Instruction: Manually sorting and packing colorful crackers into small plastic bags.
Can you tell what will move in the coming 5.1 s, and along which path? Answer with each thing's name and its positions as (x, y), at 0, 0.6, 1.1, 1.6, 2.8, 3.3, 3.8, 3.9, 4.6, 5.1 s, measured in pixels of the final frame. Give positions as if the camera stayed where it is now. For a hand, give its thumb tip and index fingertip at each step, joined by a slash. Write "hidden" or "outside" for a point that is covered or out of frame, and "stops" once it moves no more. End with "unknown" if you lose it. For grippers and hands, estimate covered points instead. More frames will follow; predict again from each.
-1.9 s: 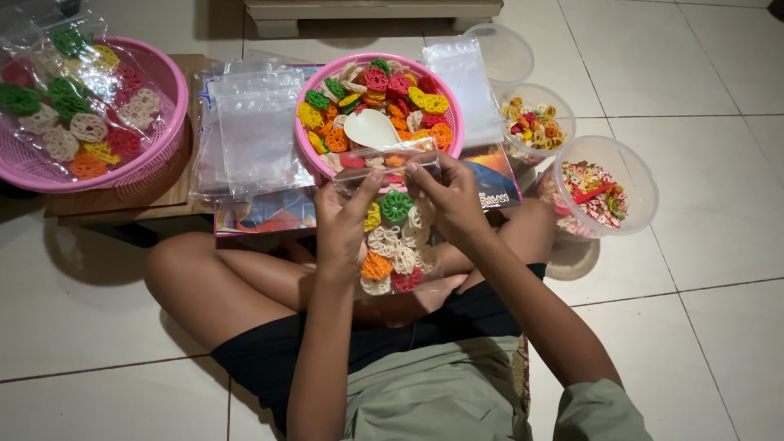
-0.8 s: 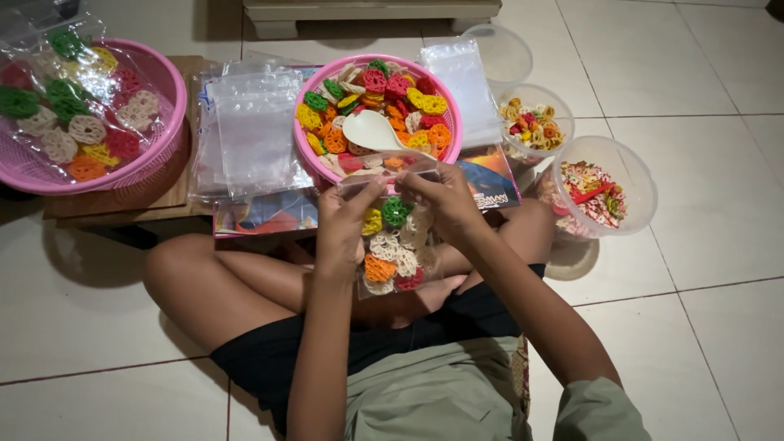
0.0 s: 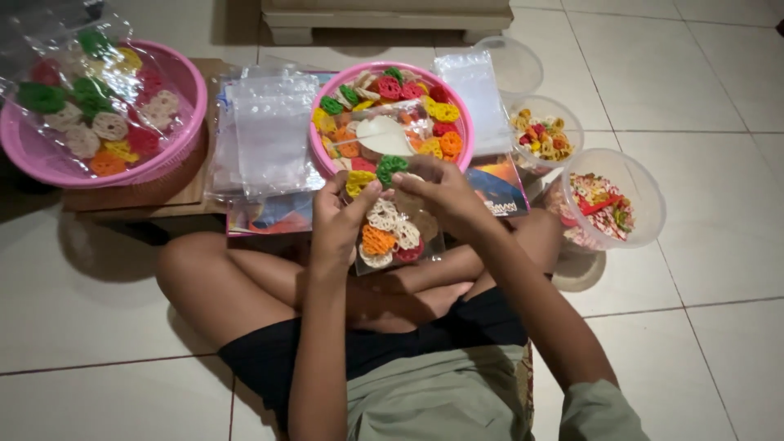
clear bag full of colorful crackers: (388, 200) (371, 195) (304, 186) (115, 109) (101, 93) stops
clear plastic zip bag: hidden hidden hidden hidden (260, 130) (260, 130) (252, 143) (251, 143) (249, 146) (356, 162)
left hand: (381, 181)/(372, 174) (369, 187)/(356, 173) (303, 182)/(285, 167) (83, 84)/(41, 81) (201, 170)/(203, 162) (282, 224)/(282, 216) (252, 223)/(253, 216) (241, 218)/(242, 209) (231, 192)/(227, 187) (286, 173)/(251, 160)
right hand: (390, 184)/(394, 168) (385, 192)/(397, 189) (315, 157)/(334, 176) (161, 107)/(170, 91) (331, 130)/(325, 125) (298, 189)/(282, 163) (305, 192)/(290, 182) (306, 207)/(291, 189) (302, 175)/(289, 164) (418, 155)/(420, 146)

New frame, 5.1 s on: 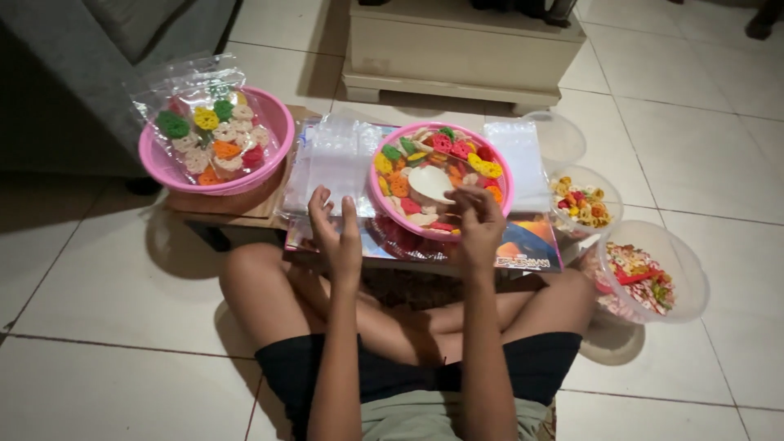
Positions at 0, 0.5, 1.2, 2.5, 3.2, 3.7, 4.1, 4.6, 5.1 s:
clear plastic zip bag: (410, 194) (426, 199) (452, 191) (474, 219) (445, 218) (405, 201) (384, 189) (402, 218) (406, 216)
left hand: (348, 199)/(322, 186) (392, 213)/(390, 214) (444, 229)/(438, 235) (452, 231)/(430, 226) (374, 205)/(365, 199) (352, 185)/(363, 142) (354, 209)/(372, 167) (385, 211)/(369, 182) (353, 199)/(352, 186)
right hand: (461, 197)/(463, 189) (486, 198)/(521, 175) (449, 217)/(455, 206) (470, 223)/(477, 204) (487, 224)/(492, 198) (418, 221)/(433, 215) (424, 215)/(419, 210) (429, 223)/(425, 205) (446, 244)/(440, 215)

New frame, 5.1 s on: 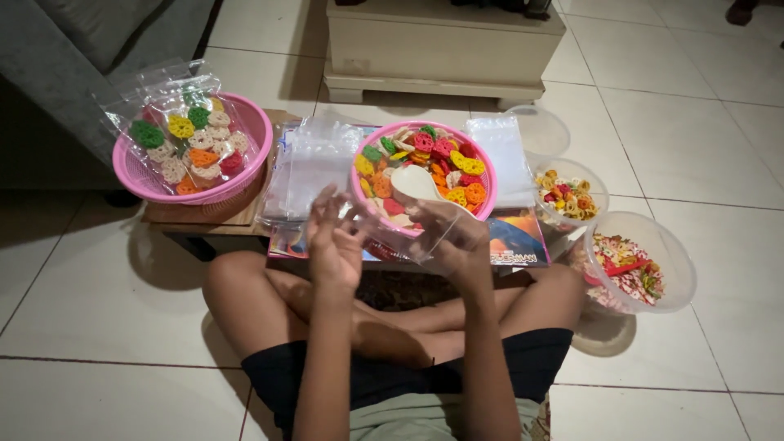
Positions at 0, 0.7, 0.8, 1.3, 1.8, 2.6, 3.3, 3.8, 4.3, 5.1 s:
clear plastic zip bag: (374, 214) (319, 226) (306, 230) (343, 215) (301, 192) (278, 169) (274, 169) (318, 166) (346, 147) (322, 171)
white plastic spoon: (423, 187) (423, 187) (423, 187) (423, 187) (429, 183) (431, 161) (416, 182) (423, 192) (412, 130) (433, 170)
orange round cracker: hidden hidden hidden hidden hidden hidden (391, 176) (394, 186) (361, 143) (316, 157)
left hand: (328, 199)/(329, 186) (287, 217)/(293, 179) (275, 212)/(283, 184) (364, 206)/(338, 188) (325, 190)/(304, 183) (309, 168)/(289, 167) (306, 167)/(290, 168) (327, 158)/(325, 163) (352, 164)/(375, 141) (296, 206)/(338, 133)
right hand: (420, 241)/(413, 212) (356, 238)/(377, 209) (350, 234)/(396, 192) (398, 235)/(385, 199) (479, 205)/(478, 196) (489, 168)/(465, 155) (484, 198)/(466, 179) (517, 206)/(490, 184) (448, 113)/(460, 85) (475, 144)/(473, 146)

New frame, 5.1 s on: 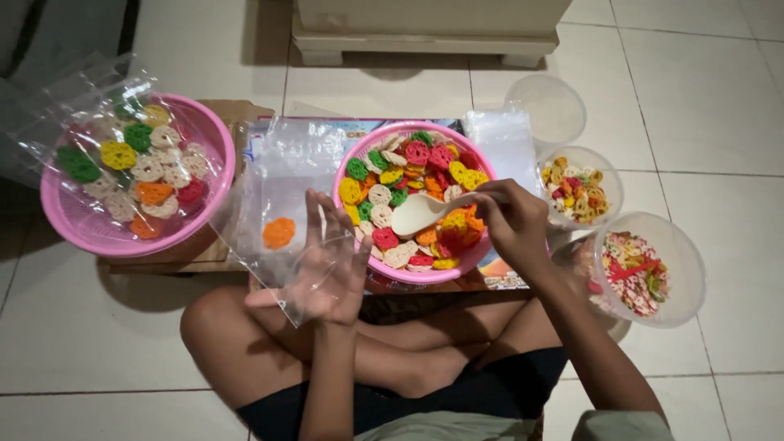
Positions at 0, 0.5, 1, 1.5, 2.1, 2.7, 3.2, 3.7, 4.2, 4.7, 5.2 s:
clear plastic zip bag: (288, 251) (290, 249) (262, 251) (261, 255) (231, 264) (246, 263) (246, 260) (259, 251) (282, 254) stops
white plastic spoon: (426, 212) (414, 221) (427, 217) (379, 256) (444, 206) (421, 213) (433, 205) (443, 212) (402, 262) (449, 238) (402, 220)
orange round cracker: (279, 233) (282, 233) (251, 246) (270, 258) (229, 265) (243, 264) (247, 263) (259, 256) (286, 259) (272, 245) (268, 245)
white round cracker: (381, 216) (381, 216) (383, 210) (325, 258) (264, 253) (278, 254) (282, 255) (293, 250) (324, 255) (301, 245) (302, 247)
green round cracker: hidden hidden (398, 201) (398, 201) (398, 201) (398, 201) (405, 196) (413, 205) (361, 261) (321, 251) (326, 256)
left hand: (260, 307)/(305, 191) (263, 269)/(315, 190) (255, 296)/(278, 198) (293, 305)/(293, 205) (232, 297)/(242, 218) (243, 290)/(257, 218) (249, 287)/(263, 219) (262, 284)/(276, 214) (324, 294)/(311, 210) (304, 291)/(315, 215) (338, 283)/(316, 219)
right hand: (477, 191)/(475, 192) (473, 217)/(474, 217) (525, 222)/(526, 227) (485, 246)/(487, 245) (503, 197)/(506, 196) (474, 207)/(479, 210) (491, 213)/(493, 217) (526, 229)/(526, 234) (504, 265)/(510, 262) (574, 239)/(592, 246) (468, 247)/(473, 241)

